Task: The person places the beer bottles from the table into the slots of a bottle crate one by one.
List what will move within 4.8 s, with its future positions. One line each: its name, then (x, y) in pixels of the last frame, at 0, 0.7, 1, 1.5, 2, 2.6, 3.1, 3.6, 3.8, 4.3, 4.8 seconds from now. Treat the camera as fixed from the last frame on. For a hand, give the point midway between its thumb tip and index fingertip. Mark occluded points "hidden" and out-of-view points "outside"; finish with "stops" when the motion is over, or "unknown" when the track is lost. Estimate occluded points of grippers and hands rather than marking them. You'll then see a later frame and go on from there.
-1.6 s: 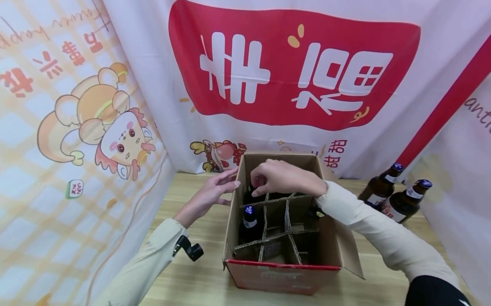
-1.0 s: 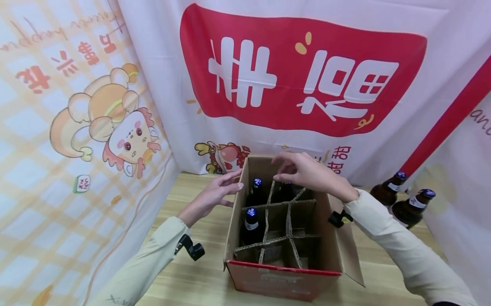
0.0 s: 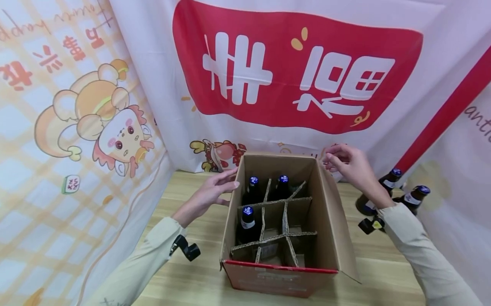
brown beer bottle with blue cap: (379, 190) (379, 190) (379, 190) (380, 194) (383, 193) (380, 190) (374, 190) (371, 192) (370, 191) (366, 193) (367, 195)
right hand: (321, 156) (358, 159) (378, 162) (386, 168) (387, 169) (385, 170) (373, 175) (372, 176) (374, 172) (371, 176) (370, 174)

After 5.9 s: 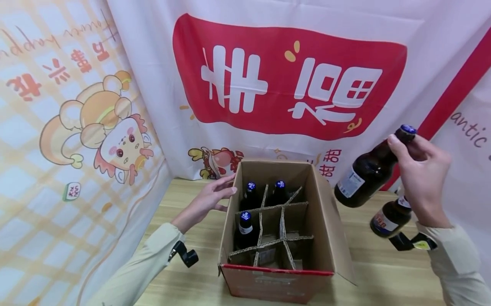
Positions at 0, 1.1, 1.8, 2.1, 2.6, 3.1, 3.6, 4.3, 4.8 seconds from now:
brown beer bottle with blue cap: (371, 170) (319, 171) (302, 196) (297, 207) (292, 208) (293, 212) (295, 220) stops
right hand: (387, 135) (323, 135) (297, 169) (290, 185) (279, 189) (282, 195) (291, 210) (284, 203) (290, 194)

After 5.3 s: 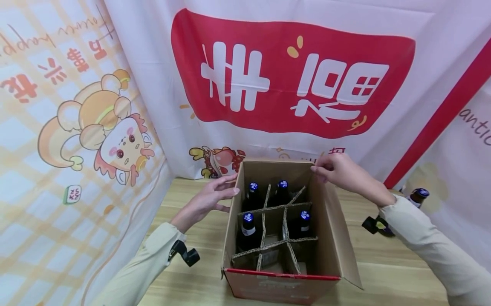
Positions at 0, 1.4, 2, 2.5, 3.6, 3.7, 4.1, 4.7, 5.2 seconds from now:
brown beer bottle with blue cap: (404, 210) (404, 210) (404, 210) (397, 208) (401, 206) (399, 207) (394, 214) (388, 209) (395, 206)
right hand: (308, 175) (373, 165) (398, 178) (407, 185) (402, 183) (401, 185) (396, 190) (385, 178) (384, 167)

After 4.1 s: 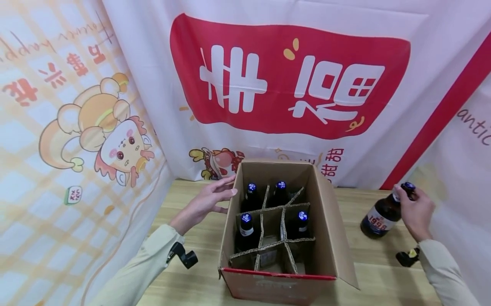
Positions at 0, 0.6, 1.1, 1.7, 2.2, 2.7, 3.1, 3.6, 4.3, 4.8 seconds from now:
brown beer bottle with blue cap: (384, 212) (373, 204) (370, 198) (369, 186) (356, 182) (320, 183) (286, 215) (269, 234) (271, 250) (272, 257)
right hand: (394, 191) (382, 178) (381, 168) (381, 156) (366, 141) (318, 145) (273, 180) (255, 206) (257, 237) (268, 251)

